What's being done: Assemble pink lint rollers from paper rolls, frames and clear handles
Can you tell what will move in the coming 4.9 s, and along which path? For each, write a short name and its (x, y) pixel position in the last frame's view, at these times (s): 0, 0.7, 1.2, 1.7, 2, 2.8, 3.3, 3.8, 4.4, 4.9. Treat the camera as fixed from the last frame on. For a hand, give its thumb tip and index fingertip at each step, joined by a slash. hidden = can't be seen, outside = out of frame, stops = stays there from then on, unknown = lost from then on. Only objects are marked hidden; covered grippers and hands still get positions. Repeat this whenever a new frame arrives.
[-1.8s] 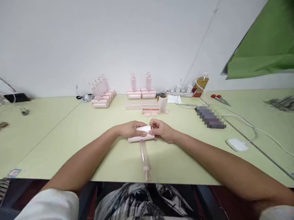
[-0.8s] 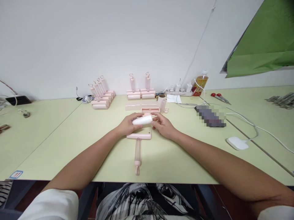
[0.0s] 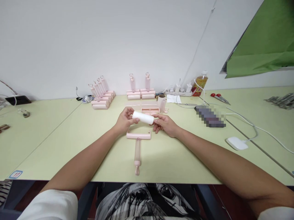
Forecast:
white paper roll: (143, 118) (143, 118) (144, 116) (146, 119) (146, 118) (157, 121) (154, 119) (149, 113) (119, 103) (120, 102)
round pink end cap: hidden hidden hidden hidden hidden (150, 124) (134, 118) (135, 117) stops
left hand: (140, 120)/(133, 112) (141, 120)/(131, 114) (141, 117)/(132, 115) (132, 114)/(132, 118) (133, 117)/(131, 114) (152, 125)/(152, 126) (134, 119)/(134, 119) (146, 123)/(145, 107) (120, 101)/(116, 102) (136, 123)/(130, 124)
right hand: (153, 121)/(150, 118) (153, 122)/(150, 116) (151, 122)/(151, 121) (152, 120)/(155, 120) (153, 119)/(155, 119) (156, 122)/(152, 125) (158, 115)/(154, 117) (157, 116)/(152, 117) (147, 131)/(149, 130) (149, 139)/(150, 138)

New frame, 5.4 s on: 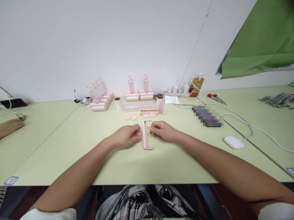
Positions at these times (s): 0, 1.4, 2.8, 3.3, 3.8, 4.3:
pink roller frame: (145, 136) (155, 135) (135, 111) stops
clear tube handle: (139, 134) (134, 122) (126, 114) (133, 117) stops
left hand: (140, 138)/(137, 137) (140, 126)/(133, 128) (127, 116)/(121, 118) (135, 119)/(130, 119) (135, 117)/(132, 118) (135, 117)/(133, 117)
right hand: (148, 130)/(153, 134) (150, 134)/(151, 133) (149, 126)/(147, 128) stops

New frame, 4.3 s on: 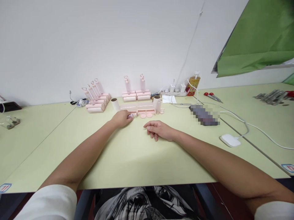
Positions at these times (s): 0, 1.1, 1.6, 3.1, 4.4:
clear tube handle: (131, 116) (132, 114) (123, 112) (150, 135) (144, 132)
left hand: (133, 118)/(131, 118) (133, 115)/(131, 115) (124, 114)/(121, 113) (149, 141)/(151, 144) (143, 134)/(140, 128)
right hand: (146, 129)/(144, 129) (145, 130)/(144, 129) (145, 130)/(144, 129) (146, 138)/(142, 138) (145, 137)/(151, 137)

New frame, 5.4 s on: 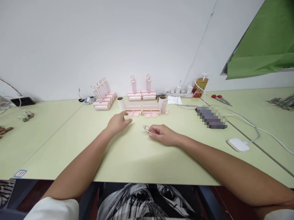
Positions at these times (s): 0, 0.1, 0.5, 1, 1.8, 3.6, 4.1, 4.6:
clear tube handle: (148, 129) (147, 129) (147, 127) (115, 107) (123, 109) stops
pink roller frame with heart-loop handle: (101, 105) (101, 105) (101, 105) (101, 105) (101, 105) (102, 104) (101, 99) (145, 122)
white paper roll: hidden hidden hidden hidden hidden hidden (103, 104) (153, 125)
translucent roller cover: hidden hidden hidden hidden hidden hidden (104, 106) (155, 130)
left hand: (131, 120)/(128, 116) (135, 119)/(133, 116) (144, 125)/(142, 124) (115, 104)/(112, 106) (124, 103)/(119, 102) (104, 101)/(99, 103) (98, 100)/(98, 102) (144, 119)/(141, 124)
right hand: (149, 135)/(153, 136) (149, 135)/(153, 136) (148, 136)/(146, 132) (148, 132)/(145, 129) (148, 133)/(145, 131) (148, 133)/(146, 132) (147, 133)/(145, 130) (147, 138)/(144, 130)

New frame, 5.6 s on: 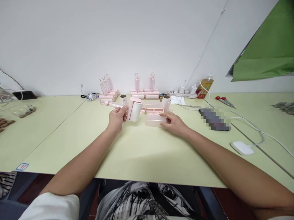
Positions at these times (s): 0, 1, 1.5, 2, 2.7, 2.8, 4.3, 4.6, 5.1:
pink roller frame with heart-loop handle: (130, 109) (155, 135) (154, 139) (152, 135) (150, 136) (149, 134) (152, 141) stops
white paper roll: (136, 110) (155, 127) (153, 130) (151, 127) (149, 126) (149, 125) (145, 122) (146, 123) (143, 120)
left hand: (128, 105)/(127, 111) (145, 123)/(145, 120) (147, 131)/(142, 128) (144, 127)/(138, 125) (143, 124)/(142, 121) (143, 123)/(141, 119) (140, 117)/(136, 115) (141, 122)/(134, 118) (139, 117)/(133, 115)
right hand: (161, 123)/(159, 116) (155, 131)/(152, 129) (154, 136)/(152, 134) (150, 130)/(148, 130) (149, 131)/(146, 124) (149, 130)/(147, 122) (152, 129)/(146, 121) (155, 127)/(150, 120) (155, 124)/(151, 120)

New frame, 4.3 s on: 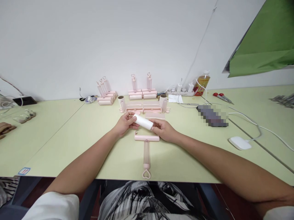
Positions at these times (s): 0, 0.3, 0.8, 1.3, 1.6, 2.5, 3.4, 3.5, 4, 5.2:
white paper roll: (143, 122) (145, 123) (142, 120) (144, 119) (148, 117) (172, 111) (158, 114) stops
translucent roller cover: (155, 117) (155, 117) (155, 117) (155, 117) (155, 117) (155, 117) (155, 117) (155, 117) (147, 119) (144, 117)
round pink end cap: hidden (155, 124) (155, 122) (145, 130) stops
round pink end cap: hidden hidden (132, 118) (134, 118) (137, 120) (138, 127) (141, 128) stops
left hand: (138, 117)/(135, 116) (140, 123)/(133, 118) (138, 117)/(131, 116) (138, 117)/(132, 117) (140, 118)/(135, 118) (138, 127)/(139, 125) (146, 130)/(145, 131) (146, 130)/(145, 131) (139, 119)/(142, 113) (138, 119)/(141, 113)
right hand: (151, 129)/(145, 121) (154, 127)/(148, 120) (154, 124)/(150, 119) (153, 125)/(152, 120) (155, 121)/(156, 113) (171, 109)/(172, 103) (166, 113)/(165, 105) (164, 116)/(162, 112) (157, 127)/(153, 124) (158, 124)/(155, 121)

